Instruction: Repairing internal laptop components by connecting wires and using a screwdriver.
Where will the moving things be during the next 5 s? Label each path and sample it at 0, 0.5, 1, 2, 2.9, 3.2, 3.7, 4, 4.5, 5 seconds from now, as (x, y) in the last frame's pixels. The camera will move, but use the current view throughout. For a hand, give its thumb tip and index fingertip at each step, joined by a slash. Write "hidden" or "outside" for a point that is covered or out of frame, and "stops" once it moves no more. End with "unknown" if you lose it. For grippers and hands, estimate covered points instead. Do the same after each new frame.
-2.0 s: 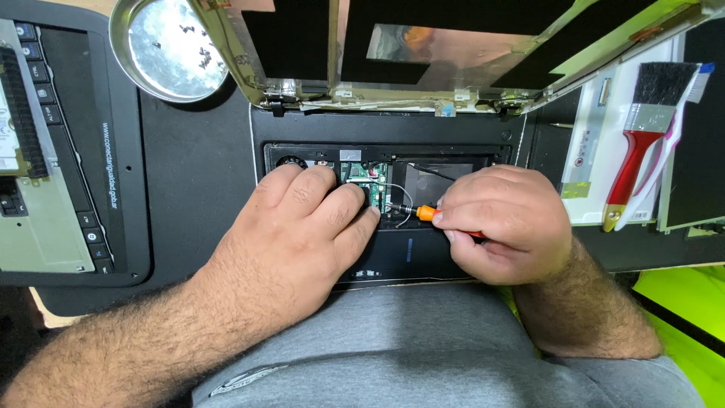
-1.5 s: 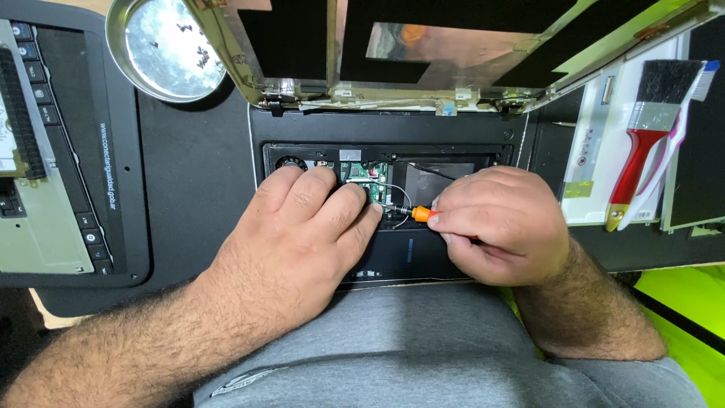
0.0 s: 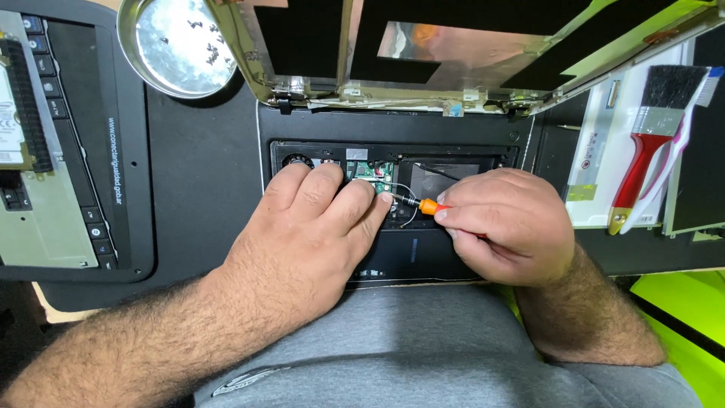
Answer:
left hand: (365, 219)/(386, 193) (364, 226)/(389, 193) (370, 226)/(389, 190) (379, 236)/(385, 195) (373, 221)/(372, 202) (385, 267)/(386, 189) (386, 261)/(379, 203) (341, 204)/(353, 223) (361, 222)/(377, 207) (362, 223)/(381, 202)
right hand: (451, 221)/(438, 219) (450, 216)/(442, 214) (451, 216)/(441, 212) (458, 213)/(452, 212) (441, 217)/(437, 208) (449, 217)/(443, 209) (454, 213)/(452, 215) (452, 217)/(440, 212) (448, 210)/(433, 211) (448, 209)/(430, 207)

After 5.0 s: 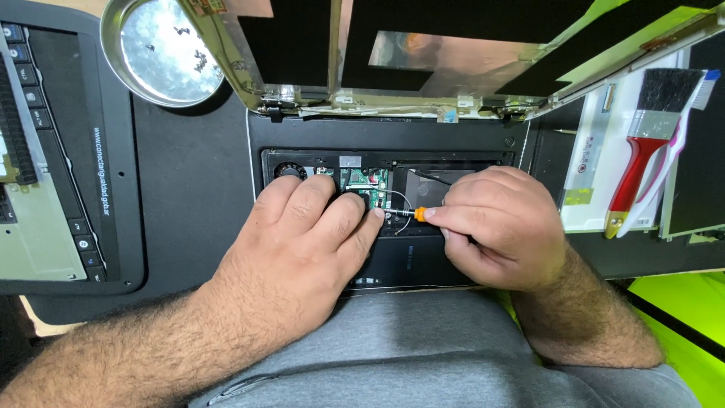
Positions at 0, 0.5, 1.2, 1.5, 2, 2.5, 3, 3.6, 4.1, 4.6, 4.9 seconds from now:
left hand: (357, 233)/(376, 210) (356, 232)/(378, 208) (358, 226)/(375, 207) (356, 230)/(376, 205) (365, 232)/(381, 200) (358, 234)/(380, 197) (371, 252)/(379, 202) (374, 253)/(383, 201) (370, 248)/(382, 202) (363, 241)/(379, 201) (364, 238)/(380, 199)

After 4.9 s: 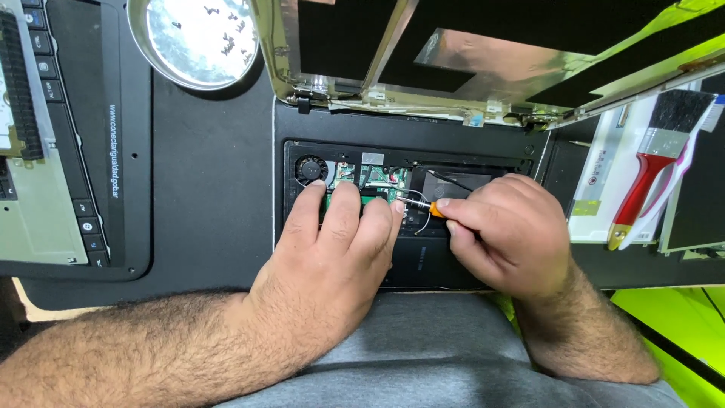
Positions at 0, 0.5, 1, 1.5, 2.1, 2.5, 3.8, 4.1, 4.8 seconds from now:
orange and red screwdriver: (436, 209) (442, 212) (450, 218) (548, 172) (542, 199) (538, 217) stops
left hand: (381, 237)/(401, 198) (378, 243)/(399, 200) (387, 256)/(395, 208) (341, 193)/(357, 208) (335, 196)/(353, 207) (353, 178)/(345, 190) (357, 174)/(353, 173) (363, 173)/(357, 174) (366, 168)/(358, 171)
right hand: (454, 220)/(441, 208) (454, 221)/(445, 213) (462, 229)/(455, 217) (557, 190)/(562, 188) (514, 226)/(517, 214) (408, 194)/(411, 198) (411, 199)/(402, 202) (414, 191)/(403, 199) (414, 202)/(404, 210)

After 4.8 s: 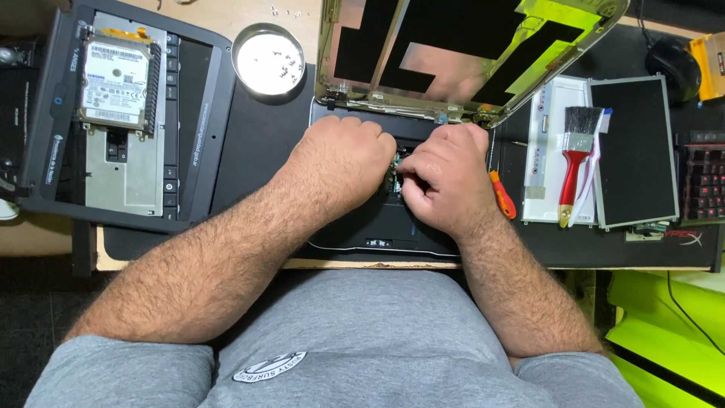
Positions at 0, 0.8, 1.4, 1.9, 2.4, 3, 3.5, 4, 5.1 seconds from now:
left hand: (374, 153)/(368, 156) (393, 139)/(385, 141) (377, 162)/(374, 163) (406, 197)/(395, 204) (402, 219)/(405, 216) (410, 202)/(408, 201) (400, 196)/(406, 197) (407, 181)/(416, 183) (399, 140)/(411, 144)
right hand: (409, 170)/(403, 173) (485, 167)/(478, 166) (498, 215)/(501, 210) (501, 205)/(508, 197) (496, 206)/(499, 193) (510, 198)/(524, 186) (575, 52)/(579, 37) (597, 29)/(571, 23) (570, 60)/(572, 58)

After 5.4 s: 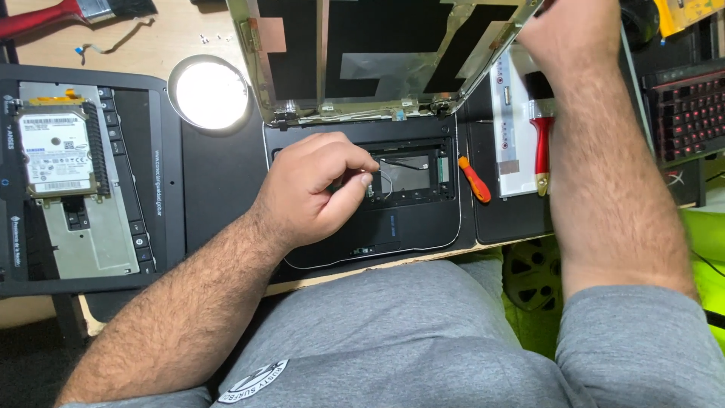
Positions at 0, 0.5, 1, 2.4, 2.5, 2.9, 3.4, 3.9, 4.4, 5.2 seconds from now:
small wireless card with white label: hidden (408, 171) (366, 156) (363, 149) (359, 143) (361, 149) (376, 254) (365, 185) stops
left hand: (362, 173)/(371, 172) (380, 181)/(393, 167) (364, 161)/(353, 186) (352, 153)/(356, 170) (351, 149)/(357, 167) (357, 152)/(360, 172) (334, 176)/(322, 181) (327, 178)/(328, 180) stops
right hand: (533, 23)/(541, 18) (415, 187)/(405, 158) (376, 167)/(379, 138) (383, 137)/(380, 139) (384, 129)/(375, 132) (367, 159)/(367, 135) (385, 266)/(371, 243) (378, 195)/(372, 175) (373, 194)/(368, 176) (369, 186)/(368, 181)

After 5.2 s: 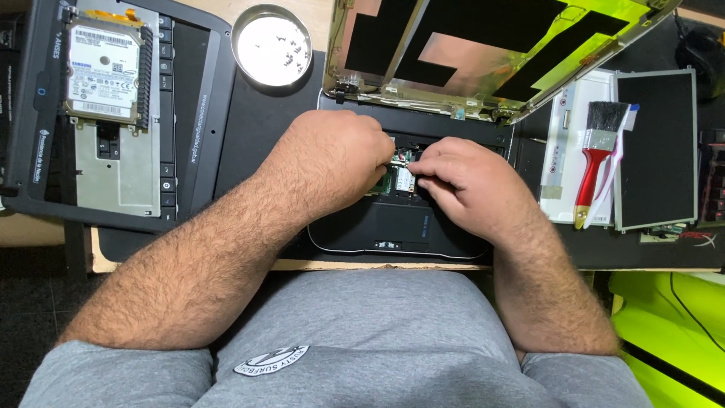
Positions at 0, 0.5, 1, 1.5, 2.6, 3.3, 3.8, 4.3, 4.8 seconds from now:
small wireless card with white label: (404, 179) (403, 180) hidden hidden hidden hidden hidden (419, 186) (419, 186)
left hand: (377, 161)/(373, 162) (375, 162)/(373, 164) (423, 178)/(418, 173) (437, 178)/(445, 179) (444, 201)/(442, 205) (442, 208)/(439, 212) (440, 220)/(431, 223) (421, 162)/(415, 173) (424, 159)/(427, 168)
right hand: (415, 181)/(414, 175) (415, 178)/(416, 173) (440, 175)/(431, 176) (450, 183)/(447, 174) (440, 207)/(449, 207) (438, 214)/(439, 216) (437, 223)/(444, 223) (584, 164)/(587, 149) (523, 216)/(531, 181)

